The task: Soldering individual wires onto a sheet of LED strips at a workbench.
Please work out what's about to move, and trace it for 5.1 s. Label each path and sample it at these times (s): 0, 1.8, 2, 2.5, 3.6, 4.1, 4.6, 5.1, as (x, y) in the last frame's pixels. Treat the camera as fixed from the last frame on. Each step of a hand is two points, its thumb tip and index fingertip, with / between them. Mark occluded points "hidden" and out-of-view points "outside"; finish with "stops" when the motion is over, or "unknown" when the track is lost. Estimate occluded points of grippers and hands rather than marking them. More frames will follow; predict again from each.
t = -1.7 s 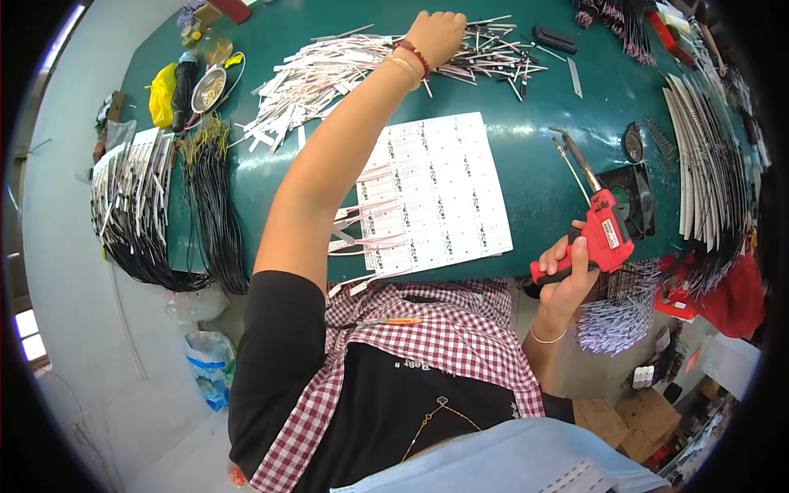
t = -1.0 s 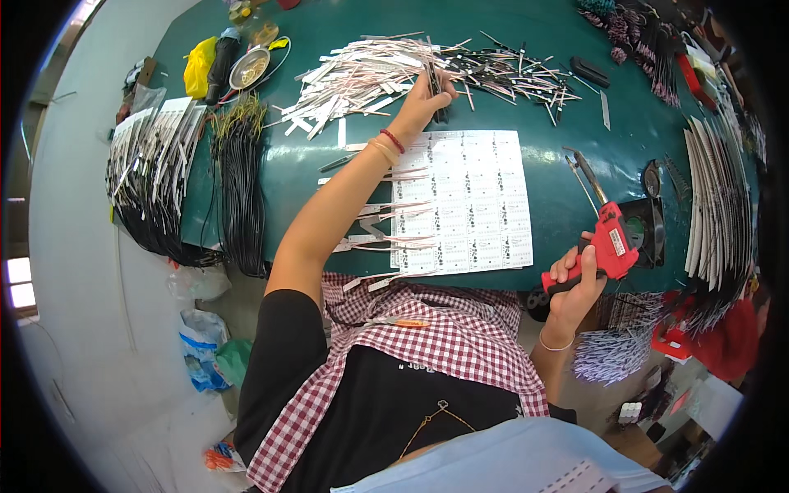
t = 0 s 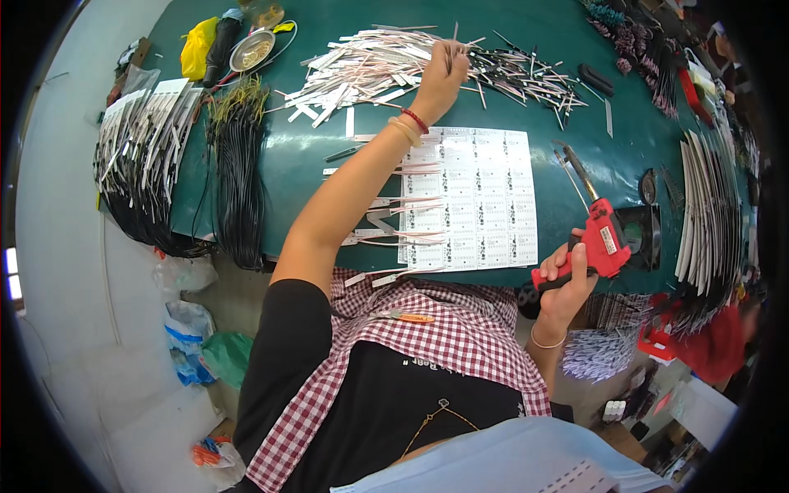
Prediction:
red soldering gun: (603, 234) (502, 207) (496, 206) (506, 206) (497, 208) (496, 209) (519, 219) (508, 253)
bunch of black wired LED strips: (451, 57) (399, 149) (401, 149) (401, 150) (403, 152) (402, 152) (393, 134) (402, 187)
left hand: (467, 61)/(463, 55) (401, 157)/(393, 168) (401, 162)/(391, 172) (403, 159)/(396, 166) (403, 161)/(393, 162) (403, 161)/(394, 162) (389, 137)/(385, 134) (405, 193)/(394, 190)
right hand: (581, 244)/(577, 230) (485, 230)/(484, 217) (475, 228)/(476, 220) (481, 229)/(483, 217) (475, 232)/(475, 224) (473, 233)/(474, 226) (494, 240)/(495, 225) (484, 272)/(486, 256)

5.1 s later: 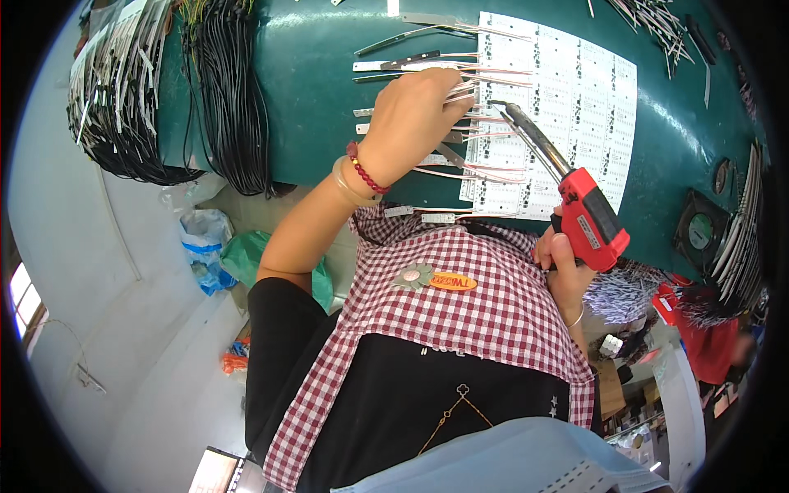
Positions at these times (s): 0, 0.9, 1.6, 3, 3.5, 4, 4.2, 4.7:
red soldering gun: (588, 214) (584, 214) (581, 212) (575, 233) stops
bunch of black wired LED strips: (462, 91) (463, 99) (463, 99) (460, 131) stops
left hand: (467, 101)/(451, 93) (466, 105)/(453, 97) (465, 107)/(453, 97) (463, 139)/(451, 133) (461, 141)/(455, 131) (459, 137)/(448, 133) stops
right hand: (558, 232)/(559, 206) (549, 232)/(552, 212) (545, 231)/(546, 216) (545, 253)/(547, 227) (544, 252)/(549, 227) (543, 250)/(547, 226) stops

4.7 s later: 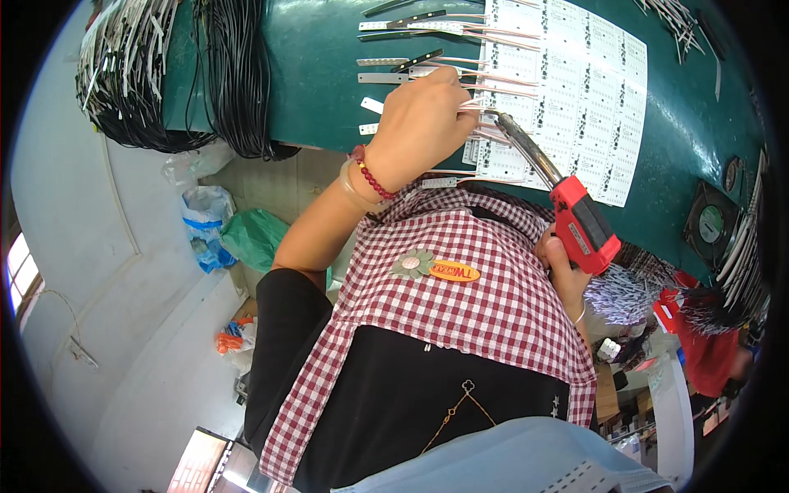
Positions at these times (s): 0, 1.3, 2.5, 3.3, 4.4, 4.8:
red soldering gun: (582, 222) (586, 219) (609, 220) (607, 226) (577, 234) (570, 232)
bunch of black wired LED strips: (469, 106) (477, 104) (477, 102) (459, 143) (458, 129) (459, 124)
left hand: (474, 112)/(454, 111) (471, 109)/(459, 107) (472, 111)/(464, 105) (464, 143)/(456, 134) (458, 127)/(447, 124) (461, 125)/(446, 126)
right hand: (545, 238)/(552, 218) (552, 236)/(553, 229) (573, 234)/(570, 209) (581, 248)/(573, 212) (544, 252)/(540, 247) (534, 251)/(535, 241)

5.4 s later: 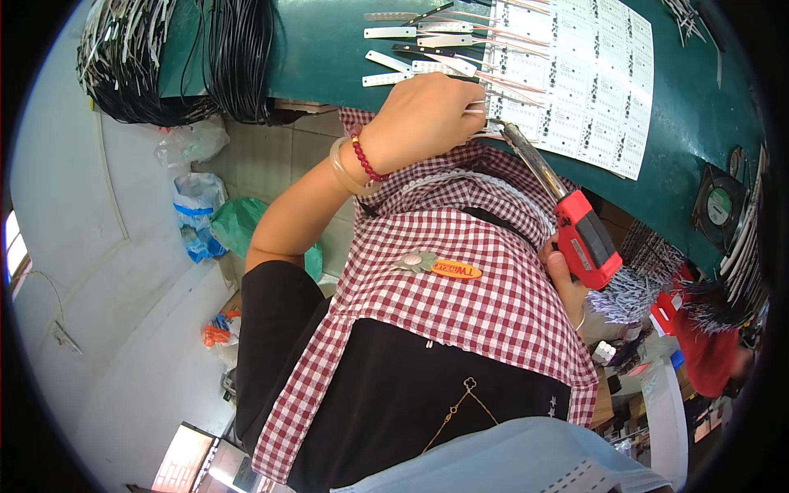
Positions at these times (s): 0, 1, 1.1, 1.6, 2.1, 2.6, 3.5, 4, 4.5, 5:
red soldering gun: (586, 234) (591, 235) (607, 242) (619, 232) (617, 238) (608, 244) (596, 246) (593, 250) (618, 254) (624, 234)
white circuit board sheet: (568, 73) (568, 73) (568, 73) (566, 70) (570, 70) (585, 86) stops
bunch of black wired LED strips: (475, 107) (477, 107) (476, 107) (455, 93) (493, 122) (509, 124) (515, 122) (516, 123) (514, 121) (523, 77)
left hand: (474, 110)/(462, 112) (475, 109)/(464, 108) (476, 108)/(463, 107) (454, 94)/(444, 92) (499, 116)/(487, 109) (510, 118)/(507, 114) (518, 116)/(496, 117) (518, 116)/(498, 118) (509, 116)/(499, 109) (519, 75)/(507, 63)
right hand: (545, 255)/(546, 242) (555, 253)/(556, 233) (570, 255)/(572, 224) (588, 247)/(589, 213) (590, 253)/(589, 221) (580, 260)/(578, 228) (559, 262)/(562, 239) (553, 264)/(558, 240) (585, 265)/(589, 233) (593, 245)/(593, 215)

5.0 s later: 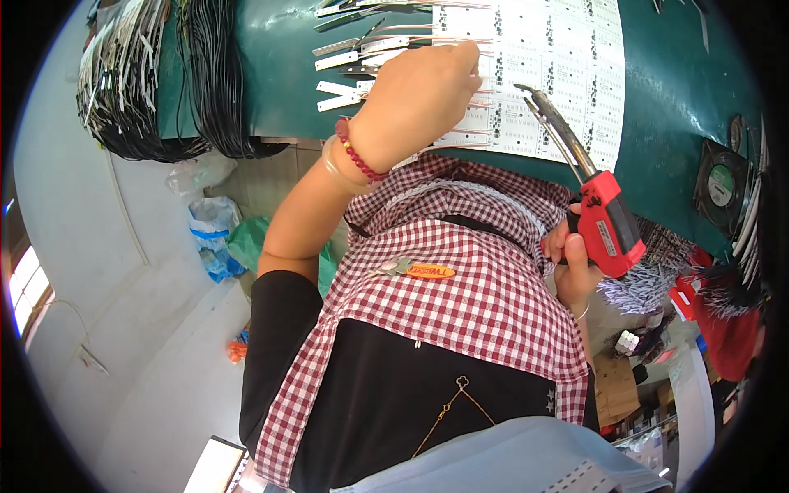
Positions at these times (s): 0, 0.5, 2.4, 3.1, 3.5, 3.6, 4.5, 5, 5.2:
red soldering gun: (608, 219) hidden (590, 219) (625, 229) (640, 216) (639, 202) (618, 200) (612, 202) (610, 204)
left hand: (470, 75)/(456, 66) (478, 78)/(464, 71) (487, 77)/(466, 76) (484, 81)/(464, 78) (444, 25)/(442, 18) (463, 29)/(449, 18) (492, 56)/(487, 51) stops

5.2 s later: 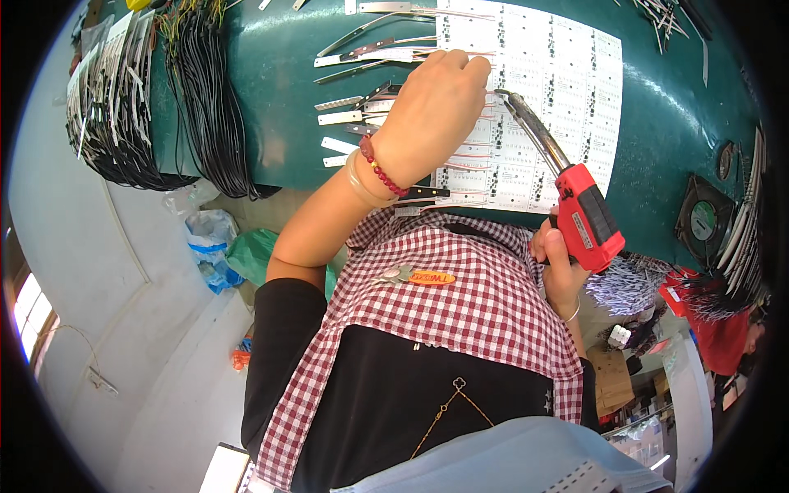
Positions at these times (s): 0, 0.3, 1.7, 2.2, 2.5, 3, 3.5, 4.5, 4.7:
red soldering gun: (587, 213) (590, 216) (624, 222) (632, 228) (636, 219) (636, 216) (661, 232) stops
single black wired LED strip: hidden hidden hidden hidden hidden hidden hidden (431, 33) (461, 38)
left hand: (478, 87)/(472, 83) (479, 88)/(475, 83) (368, 2)/outside outside outside outside outside (411, 28)/(406, 9) (453, 55)/(460, 41)
right hand: (546, 230)/(549, 208) (553, 231)/(557, 205) (590, 232)/(592, 204) (601, 238)/(602, 208) (607, 230)/(606, 200) (604, 228)/(603, 198) (631, 240)/(633, 209) (642, 241)/(637, 208) (638, 243)/(634, 209)

